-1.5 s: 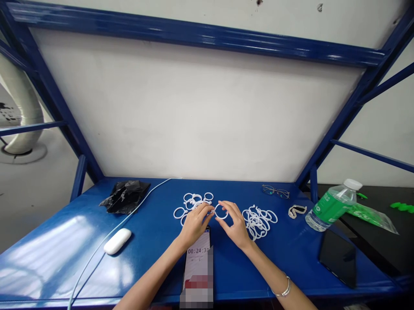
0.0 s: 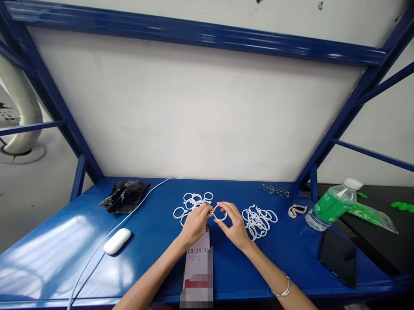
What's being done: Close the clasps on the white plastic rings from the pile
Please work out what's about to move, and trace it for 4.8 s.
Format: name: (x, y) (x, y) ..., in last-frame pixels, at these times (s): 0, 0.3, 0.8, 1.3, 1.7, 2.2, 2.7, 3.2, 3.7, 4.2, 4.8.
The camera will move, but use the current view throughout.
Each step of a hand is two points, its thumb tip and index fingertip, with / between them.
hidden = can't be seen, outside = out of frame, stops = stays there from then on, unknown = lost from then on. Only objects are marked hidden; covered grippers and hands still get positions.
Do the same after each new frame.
left hand: (211, 211)/(213, 212) (210, 211)/(213, 213) (211, 211)/(213, 212) (213, 212)/(214, 212) (214, 214)/(214, 213) (214, 215)/(214, 217) (214, 216)/(215, 218) (216, 218)/(216, 218) (217, 218)/(216, 217) (215, 217)/(215, 216) (214, 215)/(215, 213)
right hand: (217, 217)/(216, 204) (217, 218)/(216, 204) (217, 217)/(217, 204) (218, 215)/(216, 203) (219, 215)/(214, 212) (219, 216)/(215, 216) (219, 216)/(215, 216) (219, 215)/(217, 217) (220, 215)/(218, 219) (220, 215)/(216, 211) (218, 216)/(217, 202)

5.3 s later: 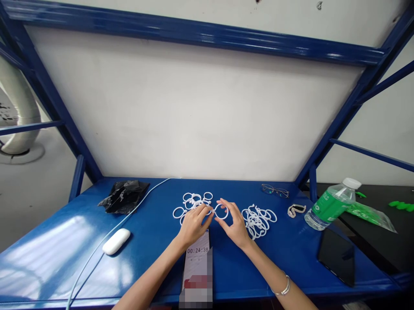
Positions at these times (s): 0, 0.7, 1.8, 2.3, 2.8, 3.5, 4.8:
left hand: (213, 213)/(214, 211) (213, 213)/(215, 209) (214, 215)/(219, 212) (213, 211)/(214, 217) (212, 208)/(213, 215) (210, 206)/(216, 209) (218, 220)/(219, 218)
right hand: (218, 216)/(220, 199) (218, 216)/(220, 199) (216, 218)/(216, 202) (217, 217)/(215, 203) (218, 216)/(216, 203) (220, 212)/(218, 213) (225, 209)/(224, 208)

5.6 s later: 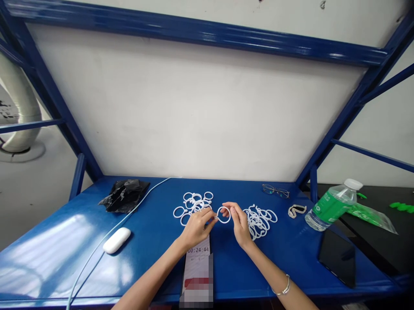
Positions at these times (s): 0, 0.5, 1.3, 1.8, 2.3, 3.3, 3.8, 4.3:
left hand: (217, 218)/(217, 220) (219, 223)/(219, 227) (220, 225)/(218, 231) (220, 224)/(217, 230) (217, 218)/(216, 223) (215, 209)/(217, 210) stops
right hand: (231, 207)/(223, 206) (228, 209)/(220, 215) (230, 209)/(221, 219) (229, 209)/(221, 216) (227, 209)/(222, 218) (227, 209)/(223, 220) (222, 215)/(221, 220) (220, 217)/(220, 221)

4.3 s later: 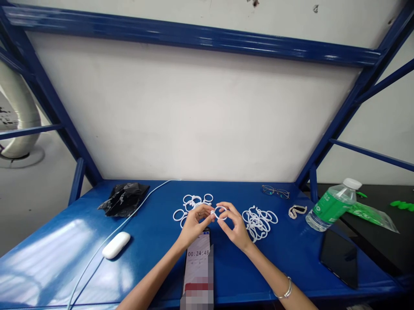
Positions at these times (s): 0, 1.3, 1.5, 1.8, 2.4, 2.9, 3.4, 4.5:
left hand: (216, 214)/(216, 211) (214, 215)/(210, 220) (214, 216)/(210, 220) (215, 216)/(210, 220) (214, 215)/(211, 219) (214, 215)/(213, 219) (215, 216)/(211, 220) (213, 212)/(213, 208)
right hand: (220, 219)/(220, 223) (219, 220)/(212, 220) (219, 220)/(212, 221) (219, 220)/(213, 221) (218, 219)/(216, 206) (216, 220)/(215, 205) (216, 220)/(216, 207) (212, 213)/(215, 207)

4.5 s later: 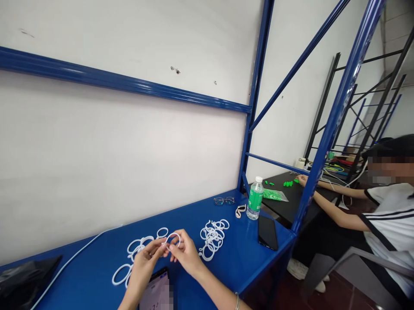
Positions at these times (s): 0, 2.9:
white plastic ring with clasp: (173, 241) (152, 247)
left hand: (167, 244)/(168, 240) (155, 243)/(156, 247)
right hand: (167, 246)/(170, 238) (256, 253)/(254, 248)

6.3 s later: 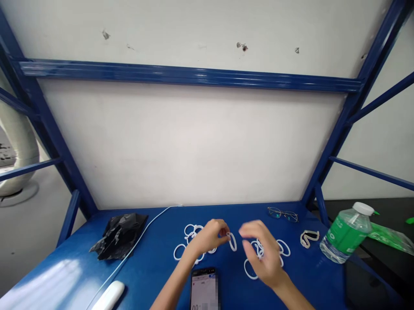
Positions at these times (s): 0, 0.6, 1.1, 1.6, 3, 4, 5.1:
white plastic ring with clasp: (232, 242) (218, 235) (219, 237) (221, 240) (220, 239) (221, 240) (223, 242)
left hand: (231, 237)/(232, 236) (212, 233)/(213, 237) (212, 236)/(213, 239) (216, 239)/(215, 240) (211, 236)/(216, 235) (211, 237)/(215, 239) (216, 240)/(217, 240)
right hand: (238, 235)/(233, 228) (214, 241)/(213, 227) (217, 240)/(215, 230) (218, 243)/(217, 230) (216, 243)/(215, 229) (218, 242)/(215, 232) (222, 244)/(216, 238)

